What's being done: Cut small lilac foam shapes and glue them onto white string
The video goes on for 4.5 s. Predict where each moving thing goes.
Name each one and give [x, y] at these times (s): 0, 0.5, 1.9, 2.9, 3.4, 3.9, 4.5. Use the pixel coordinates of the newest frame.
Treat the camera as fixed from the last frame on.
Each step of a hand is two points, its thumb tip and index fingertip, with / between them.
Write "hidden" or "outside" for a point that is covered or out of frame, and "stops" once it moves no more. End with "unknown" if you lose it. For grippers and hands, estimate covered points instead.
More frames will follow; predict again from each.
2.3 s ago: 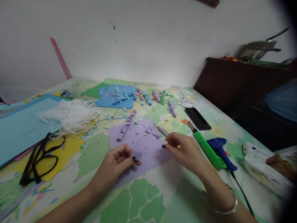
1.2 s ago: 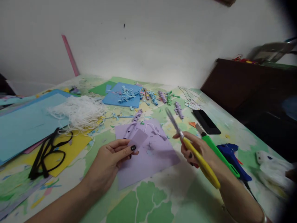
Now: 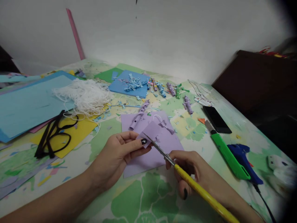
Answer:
scissors with yellow and red handles: [178, 168] [177, 169] [176, 169] [176, 168] [176, 168] [175, 169] [179, 159]
small lilac foam piece: [149, 133] [149, 134] [146, 138] [145, 139] [145, 140] [145, 143] [135, 142]
left hand: [147, 139]/[143, 140] [147, 140]/[143, 140] [147, 141]/[144, 141] [146, 141]/[144, 141] [146, 141]/[143, 142] [147, 142]/[143, 142] [141, 141]/[136, 144]
right hand: [168, 193]/[178, 180] [169, 192]/[180, 178] [167, 187]/[178, 179] [165, 186]/[174, 180] [163, 185]/[175, 179] [162, 187]/[178, 180] [167, 169]/[173, 164]

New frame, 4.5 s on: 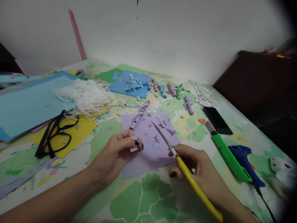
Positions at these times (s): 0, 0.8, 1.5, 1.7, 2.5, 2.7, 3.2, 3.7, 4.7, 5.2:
scissors with yellow and red handles: [179, 160] [168, 165] [167, 165] [167, 165] [168, 165] [169, 164] [169, 164] [173, 160] [168, 165] [167, 165]
small lilac foam piece: [135, 142] [146, 143] [146, 144] [146, 144] [144, 139] [144, 139] [143, 138] [144, 137] [144, 143] [144, 143]
left hand: [141, 142]/[136, 145] [151, 145]/[147, 143] [152, 146]/[151, 145] [152, 146]/[151, 145] [149, 142]/[144, 141] [148, 140]/[143, 139] [147, 139]/[144, 139] [147, 140]/[143, 139] [149, 149]/[144, 139] [149, 150]/[144, 139]
right hand: [166, 170]/[172, 165] [156, 172]/[165, 159] [155, 170]/[164, 159] [160, 169]/[164, 160] [165, 168]/[166, 157] [164, 167]/[166, 157] [163, 168]/[166, 160] [160, 166]/[172, 162] [157, 171]/[164, 156] [156, 172]/[163, 158]

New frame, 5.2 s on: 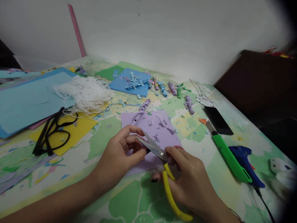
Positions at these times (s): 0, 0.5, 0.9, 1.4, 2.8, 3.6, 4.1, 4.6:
small lilac foam piece: [144, 142] [145, 142] [145, 140] [145, 137] [145, 141] [143, 137] [142, 134] [145, 138]
left hand: [149, 149]/[144, 138] [147, 147]/[142, 135] [147, 145]/[141, 134] [144, 143]/[141, 134] [145, 145]/[142, 138] [144, 141]/[139, 135] [142, 136]/[136, 129] [148, 142]/[142, 130]
right hand: [156, 172]/[163, 157] [163, 169]/[164, 159] [162, 168]/[166, 157] [158, 171]/[167, 157] [158, 170]/[167, 160] [157, 170]/[166, 160] [157, 172]/[167, 163] [158, 171]/[167, 163]

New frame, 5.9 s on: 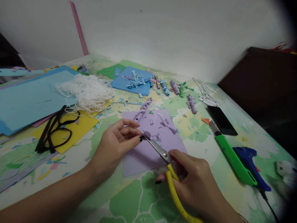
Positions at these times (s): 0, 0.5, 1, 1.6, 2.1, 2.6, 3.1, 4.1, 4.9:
left hand: [143, 136]/[137, 126] [144, 134]/[137, 126] [144, 135]/[136, 126] [143, 135]/[137, 127] [145, 136]/[139, 127] [147, 141]/[145, 130] [147, 137]/[145, 133] [148, 139]/[145, 141] [148, 139]/[144, 141]
right hand: [164, 171]/[168, 165] [163, 172]/[168, 166] [162, 173]/[168, 168] [162, 174]/[169, 169] [157, 180]/[171, 175] [157, 182]/[172, 175] [160, 182]/[175, 177] [158, 183]/[172, 178] [154, 179]/[166, 164]

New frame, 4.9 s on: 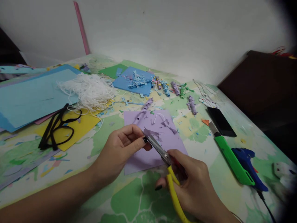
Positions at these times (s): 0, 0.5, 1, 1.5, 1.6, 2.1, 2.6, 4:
right hand: [155, 177]/[166, 163] [155, 177]/[166, 163] [156, 175]/[167, 165] [157, 174]/[165, 163] [157, 174]/[166, 164] [155, 175]/[167, 165] [155, 177]/[166, 164] [162, 171]/[169, 167]

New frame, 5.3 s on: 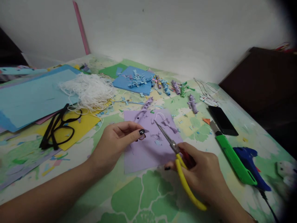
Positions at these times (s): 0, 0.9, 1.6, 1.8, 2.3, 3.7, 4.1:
scissors with yellow and red handles: [180, 155] [187, 147] [187, 147] [187, 147] [187, 147] [178, 147] [177, 145]
small lilac foam piece: [144, 131] [164, 153] [165, 153] [164, 154] [165, 155] [123, 118] hidden
left hand: [144, 132]/[145, 131] [161, 149]/[156, 146] [164, 153]/[158, 151] [166, 154]/[161, 152] [167, 156]/[164, 153] [124, 121]/[125, 120] [137, 147]/[134, 144]
right hand: [169, 161]/[175, 157] [173, 153]/[168, 153] [170, 153]/[167, 155] [168, 155]/[166, 156] [169, 157]/[169, 158] [182, 148]/[179, 145] [179, 149]/[176, 145]

